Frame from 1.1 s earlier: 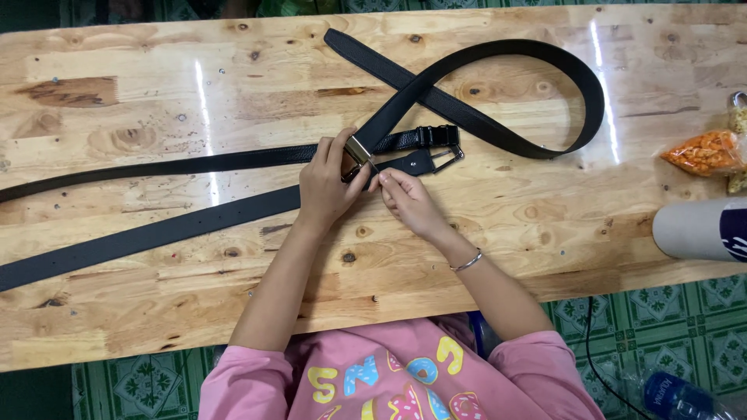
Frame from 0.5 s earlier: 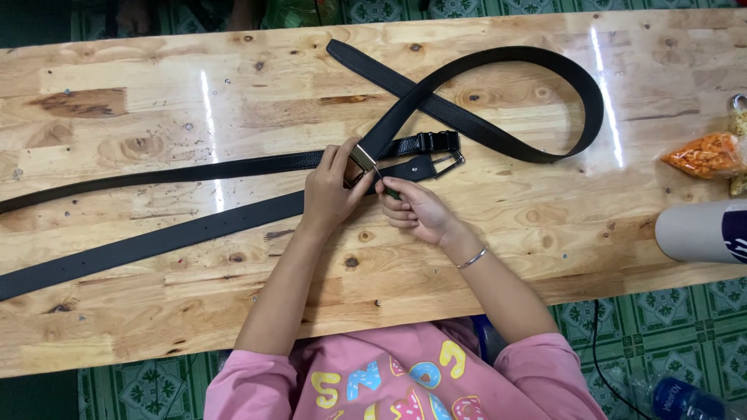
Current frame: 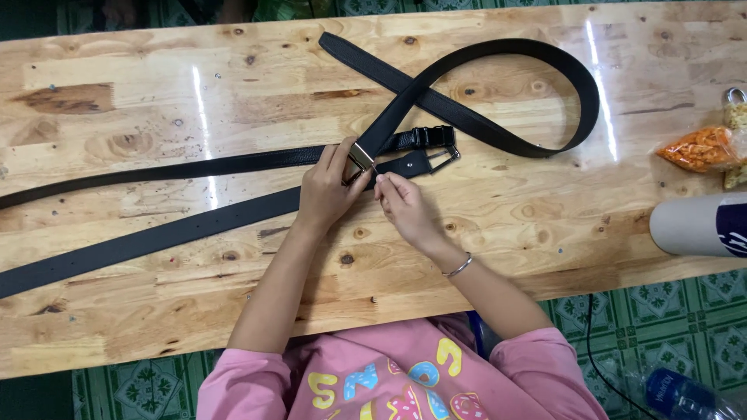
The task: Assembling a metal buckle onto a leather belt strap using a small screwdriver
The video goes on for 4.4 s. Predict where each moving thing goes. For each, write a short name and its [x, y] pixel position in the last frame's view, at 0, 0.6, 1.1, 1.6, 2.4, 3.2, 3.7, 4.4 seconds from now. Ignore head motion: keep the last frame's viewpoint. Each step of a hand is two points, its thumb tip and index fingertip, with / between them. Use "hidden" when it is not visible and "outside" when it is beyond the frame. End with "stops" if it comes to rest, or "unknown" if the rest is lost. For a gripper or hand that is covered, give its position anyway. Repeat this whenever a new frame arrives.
black leather belt strap: [463, 54] [464, 54] [465, 55] [475, 59] [474, 61] [482, 59] [488, 54] [478, 56]
metal belt buckle: [357, 161] [359, 162] [359, 161] [363, 166] [359, 164] [375, 179] [381, 177] [370, 173]
small green-handled screwdriver: [378, 175] [383, 177] [386, 177] [397, 181] hidden [414, 174] [426, 164] [422, 163]
left hand: [371, 165]/[357, 137] [374, 168]/[358, 139] [373, 169]/[357, 139] [378, 176]/[364, 145] [381, 168]/[363, 141] [388, 182]/[384, 154] [395, 185]/[390, 154] [385, 178]/[374, 149]
right hand: [380, 177]/[374, 195] [385, 180]/[384, 191] [385, 178]/[388, 179] [381, 178]/[379, 183] [412, 158]/[404, 172] [385, 180]/[400, 161] [381, 184]/[400, 148] [386, 173]/[409, 161]

